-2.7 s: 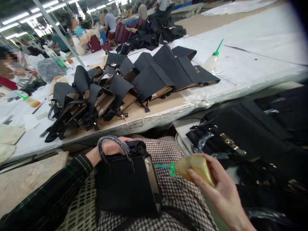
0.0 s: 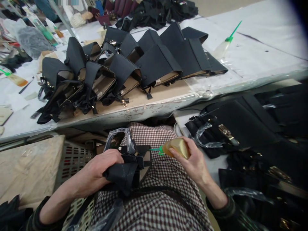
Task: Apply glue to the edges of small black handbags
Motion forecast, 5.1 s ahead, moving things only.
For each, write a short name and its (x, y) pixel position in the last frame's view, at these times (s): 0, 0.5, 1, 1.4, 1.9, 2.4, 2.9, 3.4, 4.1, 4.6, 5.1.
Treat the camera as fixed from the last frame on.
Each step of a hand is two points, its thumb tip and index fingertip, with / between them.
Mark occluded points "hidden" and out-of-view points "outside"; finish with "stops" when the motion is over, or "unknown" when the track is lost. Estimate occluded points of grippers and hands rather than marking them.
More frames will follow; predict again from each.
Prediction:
amber glue bottle with green nozzle: (175, 149) (175, 150) (176, 150) (175, 153) (174, 152) (173, 152) (172, 155) (173, 159) (177, 169) (176, 165) (184, 182)
left hand: (119, 169)/(121, 173) (121, 172)/(122, 176) (120, 176)/(122, 181) (121, 179)/(123, 183) (118, 178)/(120, 182) (118, 178)/(122, 186) (119, 179)/(123, 186) (118, 177)/(125, 184) stops
right hand: (171, 148)/(178, 139) (171, 149)/(177, 141) (172, 148)/(179, 141) (172, 150)/(177, 144) (171, 149)/(174, 143) (169, 151)/(174, 143) (169, 151)/(172, 148) (170, 153)/(170, 153) (174, 163)/(174, 162) (173, 162)/(176, 156) (180, 175)/(177, 168)

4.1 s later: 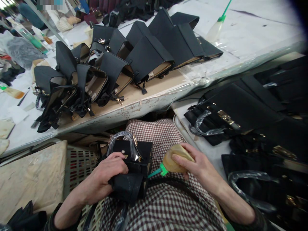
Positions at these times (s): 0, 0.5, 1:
amber glue bottle with green nozzle: (177, 160) (176, 156) (183, 172)
right hand: (173, 155)/(174, 153) (173, 153)/(176, 148) (179, 165)/(177, 159)

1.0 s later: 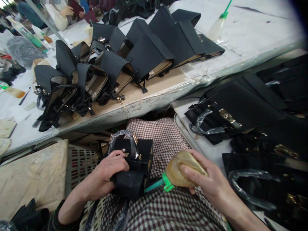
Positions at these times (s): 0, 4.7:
small black handbag: (130, 166) (103, 206)
right hand: (180, 164)/(177, 158) (193, 166)/(175, 159)

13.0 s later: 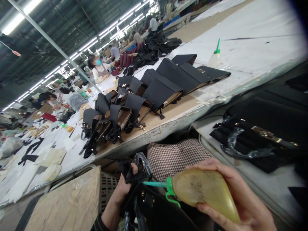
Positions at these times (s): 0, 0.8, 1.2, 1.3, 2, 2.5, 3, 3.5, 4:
small black handbag: (152, 207) (154, 205) (156, 205) (156, 205) (157, 185) (157, 185) (157, 189) (160, 204) (159, 214)
amber glue bottle with green nozzle: (202, 191) (207, 194) (210, 195) (213, 195) (225, 174) (210, 167) (222, 176) (230, 181) (230, 190)
left hand: (142, 182)/(133, 176) (142, 181)/(134, 174) (144, 179)/(136, 174) (145, 180)/(137, 174) (148, 167)/(148, 161) (148, 171)/(148, 164) (148, 176)/(146, 169) (150, 196)/(147, 185) (151, 205)/(147, 201)
right hand: (199, 199)/(202, 168) (202, 200)/(208, 173) (205, 202)/(211, 174) (210, 203)/(214, 173) (222, 176)/(226, 156) (208, 172)/(211, 152) (217, 183)/(219, 158) (225, 183)/(225, 162) (225, 191)/(223, 168)

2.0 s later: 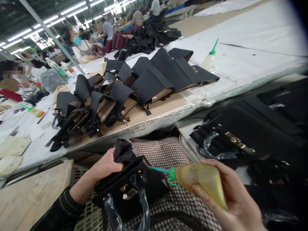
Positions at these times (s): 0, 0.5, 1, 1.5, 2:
small black handbag: (131, 186) (131, 187) (130, 191) (130, 208) (126, 220)
amber glue bottle with green nozzle: (199, 182) (187, 174) (196, 185) (202, 190) (202, 200)
left hand: (124, 167)/(126, 160) (124, 171)/(124, 163) (122, 177)/(122, 169) (120, 199)/(118, 188) (119, 210)/(115, 206)
right hand: (196, 183)/(204, 162) (184, 179)/(191, 158) (190, 190)/(197, 165) (198, 192)/(202, 169) (196, 200)/(199, 176)

